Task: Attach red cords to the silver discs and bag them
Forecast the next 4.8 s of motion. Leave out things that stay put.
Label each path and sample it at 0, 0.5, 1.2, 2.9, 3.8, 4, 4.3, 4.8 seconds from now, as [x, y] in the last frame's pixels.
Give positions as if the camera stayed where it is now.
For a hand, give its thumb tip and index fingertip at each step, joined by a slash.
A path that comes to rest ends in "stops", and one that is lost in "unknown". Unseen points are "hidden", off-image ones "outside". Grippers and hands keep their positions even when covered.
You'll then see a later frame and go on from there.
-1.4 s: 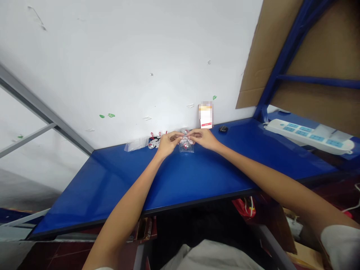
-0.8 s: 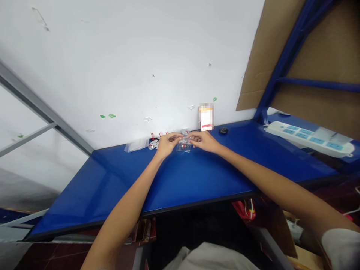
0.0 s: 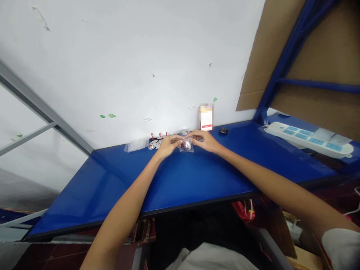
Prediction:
clear plastic zip bag: hidden hidden hidden hidden hidden [165, 133] [183, 141] [183, 145]
left hand: [185, 142]/[186, 140] [187, 142]/[187, 139] [178, 132]/[178, 133] [172, 140]/[172, 138] [142, 129]/[143, 129] [162, 130]/[164, 129] [183, 141]/[180, 138] [180, 141]/[178, 136]
right hand: [190, 140]/[185, 138] [188, 140]/[188, 141] [197, 137]/[193, 137] [193, 140]/[188, 142] [192, 141]/[187, 142] [189, 140]/[184, 138] [181, 156]/[180, 133] [184, 147]/[185, 145]

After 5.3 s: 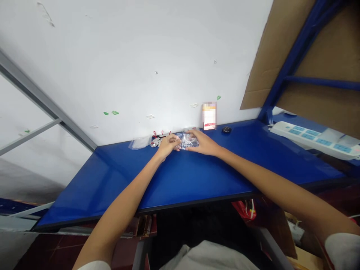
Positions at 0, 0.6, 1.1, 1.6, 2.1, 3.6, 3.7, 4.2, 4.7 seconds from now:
silver disc with red cord: [173, 139] [173, 139] [173, 139] [173, 139] [173, 139] [173, 139] [174, 140] [177, 138] [183, 140]
left hand: [183, 141]/[180, 141] [186, 140]/[185, 140] [182, 147]/[189, 143] [184, 149]/[191, 145] [191, 146]/[192, 145] [175, 141]/[177, 138] [174, 140]/[176, 141] [179, 134]/[177, 137] [183, 137]/[180, 137]

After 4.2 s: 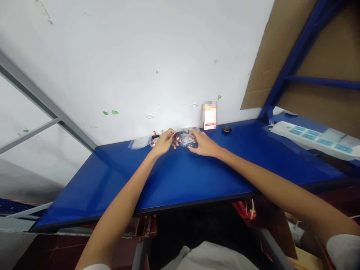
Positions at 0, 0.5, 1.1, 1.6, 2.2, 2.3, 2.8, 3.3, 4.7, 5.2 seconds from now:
silver disc with red cord: [177, 138] [183, 139] [190, 143] hidden hidden hidden hidden hidden hidden hidden
silver disc with red cord: hidden hidden hidden hidden [164, 144] [162, 141] [185, 141] [190, 144] hidden hidden
left hand: [179, 133]/[177, 137] [183, 137]/[180, 137] [191, 141]/[184, 142] [173, 133]/[173, 132] [164, 141]/[165, 142] [166, 137]/[166, 138] [184, 141]/[180, 140] [188, 147]/[187, 145] [190, 148]/[191, 142] [184, 139]/[186, 139]
right hand: [189, 148]/[189, 137] [189, 148]/[188, 137] [188, 150]/[188, 140] [187, 143]/[191, 136] [186, 150]/[187, 143] [186, 150]/[187, 143] [188, 152]/[188, 140] [188, 154]/[187, 143] [185, 149]/[186, 141] [191, 140]/[187, 132]

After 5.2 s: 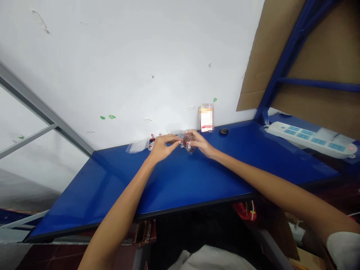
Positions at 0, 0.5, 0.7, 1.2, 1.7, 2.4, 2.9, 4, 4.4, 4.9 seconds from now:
left hand: [181, 142]/[184, 141] [178, 138]/[179, 140] [176, 137]/[178, 139] [182, 143]/[182, 143] [179, 141]/[179, 141] [177, 139]/[179, 137] [179, 141]/[179, 140] [181, 150]/[180, 152] [181, 150]/[182, 149] [184, 152]/[186, 150]
right hand: [188, 143]/[185, 135] [187, 137]/[186, 137] [186, 137]/[186, 138] [187, 136]/[186, 136] [185, 140]/[186, 140] [188, 138]/[184, 132] [187, 139]/[183, 132] [188, 150]/[185, 149] [190, 151]/[184, 149] [187, 145]/[186, 147]

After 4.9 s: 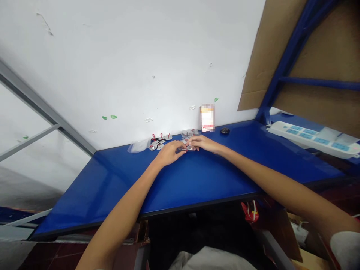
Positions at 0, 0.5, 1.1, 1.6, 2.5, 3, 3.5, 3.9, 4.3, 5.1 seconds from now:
clear plastic zip bag: [188, 146] [188, 148] [194, 137] [188, 139] [188, 139] [188, 139] [188, 139] [188, 139] hidden hidden
clear plastic zip bag: hidden hidden hidden hidden hidden hidden hidden [135, 130] [170, 130] [185, 136]
left hand: [186, 152]/[187, 150] [187, 148]/[185, 147] [176, 143]/[177, 145] [160, 136]/[162, 138] [135, 143]/[137, 141] [144, 148]/[142, 146] [137, 148]/[138, 147] [138, 126]/[137, 127] [168, 131]/[163, 130] [180, 143]/[185, 143]
right hand: [188, 145]/[187, 147] [188, 147]/[190, 148] [198, 136]/[199, 134] [197, 135]/[195, 134] [196, 135]/[193, 135] [192, 141]/[188, 138] [194, 143]/[187, 143] [190, 141]/[186, 139] [186, 143]/[185, 134] [188, 132]/[183, 132]

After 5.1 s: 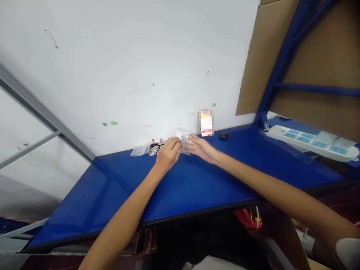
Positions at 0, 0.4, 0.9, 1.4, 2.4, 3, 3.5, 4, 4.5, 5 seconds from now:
clear plastic zip bag: [184, 142] [193, 149] [193, 152] [188, 148] [188, 152] [187, 154] [186, 152] stops
left hand: [180, 148]/[184, 148] [187, 153]/[190, 149] [186, 148]/[185, 151] [186, 147]/[185, 149] [190, 153]/[186, 155] [191, 153]/[188, 154] [188, 153]/[185, 153] [174, 144]/[175, 146] [150, 152]/[152, 149] [152, 149]/[152, 150]
right hand: [187, 138]/[182, 137] [189, 140]/[187, 140] [189, 147]/[184, 143] [188, 156]/[182, 137] [187, 160]/[179, 140] [186, 162]/[178, 142] [186, 159]/[181, 147] [187, 158]/[183, 149] stops

